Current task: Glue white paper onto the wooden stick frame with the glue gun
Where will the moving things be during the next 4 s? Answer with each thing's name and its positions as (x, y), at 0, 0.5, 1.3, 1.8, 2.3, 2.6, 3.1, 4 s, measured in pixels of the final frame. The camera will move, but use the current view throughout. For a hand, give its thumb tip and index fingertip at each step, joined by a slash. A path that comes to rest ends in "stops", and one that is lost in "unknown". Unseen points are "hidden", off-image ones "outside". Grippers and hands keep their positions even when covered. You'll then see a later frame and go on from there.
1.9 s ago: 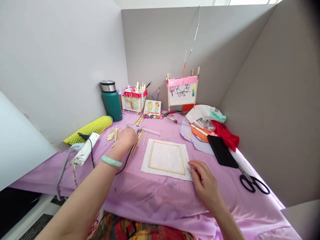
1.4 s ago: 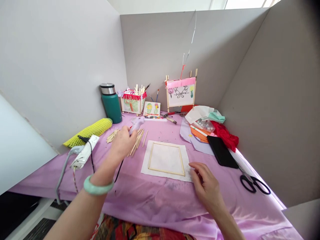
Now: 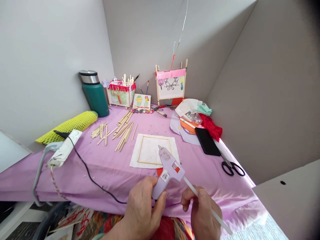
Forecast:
lavender hot glue gun: (169, 167) (170, 167) (169, 167) (184, 182) (177, 182) (173, 181) (168, 179) (168, 179)
left hand: (161, 192)/(160, 184) (160, 192)/(160, 183) (159, 191)/(159, 182) (173, 208)/(172, 198) (149, 162)/(151, 164) stops
right hand: (201, 188)/(187, 206) (190, 188)/(184, 202) (199, 194)/(188, 211) (178, 189)/(174, 184) unknown

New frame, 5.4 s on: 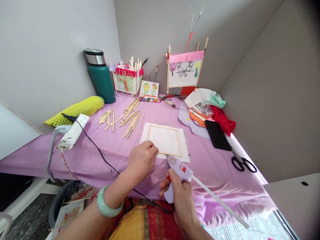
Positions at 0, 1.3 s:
lavender hot glue gun: (178, 171) (176, 163)
left hand: (156, 151)/(157, 153) (154, 160)/(158, 153)
right hand: (169, 168)/(165, 179) (170, 166)/(169, 156)

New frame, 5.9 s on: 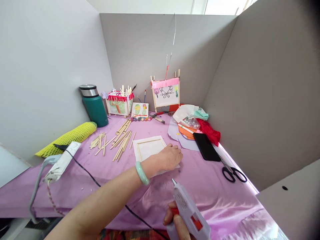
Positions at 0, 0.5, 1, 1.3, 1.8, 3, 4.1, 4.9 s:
lavender hot glue gun: hidden hidden (188, 211) (189, 206) (185, 206) (171, 183) (166, 180) (173, 185)
white paper sheet: (151, 151) (156, 159) (156, 158) (156, 155) stops
square wooden stick frame: (151, 151) (155, 157) stops
left hand: (177, 163)/(179, 161) (163, 152)/(170, 152) (163, 155)/(171, 155) (158, 173)/(159, 172) (157, 191)/(162, 183) (152, 166)/(152, 169) stops

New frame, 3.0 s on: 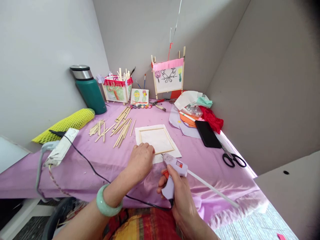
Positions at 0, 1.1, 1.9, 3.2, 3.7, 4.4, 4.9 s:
lavender hot glue gun: (174, 168) (169, 165) (176, 170) (129, 118) (112, 119) stops
left hand: (152, 152)/(153, 155) (151, 152)/(152, 154) (151, 152)/(153, 155) (132, 129)/(130, 132) (112, 120)/(110, 122) (136, 143)/(137, 145) (153, 170)/(155, 158)
right hand: (169, 164)/(163, 173) (164, 160)/(161, 171) (171, 165)/(166, 175) (159, 159)/(152, 158) (178, 144)/(175, 145) (180, 151)/(179, 154) (154, 172)/(156, 154)

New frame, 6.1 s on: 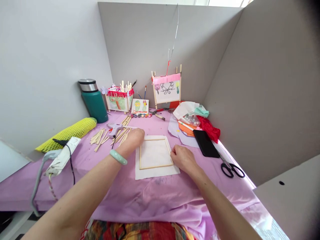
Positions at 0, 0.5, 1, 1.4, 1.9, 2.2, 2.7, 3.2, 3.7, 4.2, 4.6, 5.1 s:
white paper sheet: (155, 154) (152, 154) (153, 158) (154, 161) (154, 156) stops
right hand: (174, 153)/(172, 155) (180, 151)/(179, 152) (182, 160)/(181, 163) (183, 169)/(182, 173) (178, 173)/(180, 178) (165, 173)/(164, 175) (153, 166)/(153, 169) (153, 167)/(151, 170) (154, 167)/(152, 170) (155, 165)/(152, 164) (159, 172)/(160, 174) (160, 171)/(160, 174)

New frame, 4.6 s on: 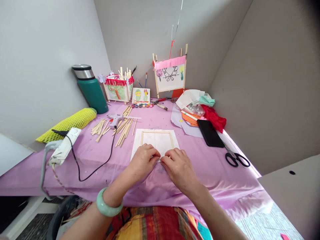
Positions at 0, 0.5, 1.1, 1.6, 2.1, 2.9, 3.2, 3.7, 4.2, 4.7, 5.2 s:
left hand: (157, 156)/(160, 159) (157, 156)/(160, 158) (160, 157)/(163, 158) (160, 157)/(163, 158) (161, 157)/(165, 157) (161, 157)/(166, 158) (155, 154)/(157, 149) (141, 160)/(142, 162) (138, 159)/(140, 159) (143, 148)/(145, 143) (149, 155)/(154, 152)
right hand: (163, 161)/(163, 163) (164, 160)/(163, 163) (170, 161)/(170, 163) (170, 161)/(170, 164) (180, 162)/(179, 160) (178, 158)/(176, 158) (161, 154)/(157, 156) (156, 156)/(156, 159) stops

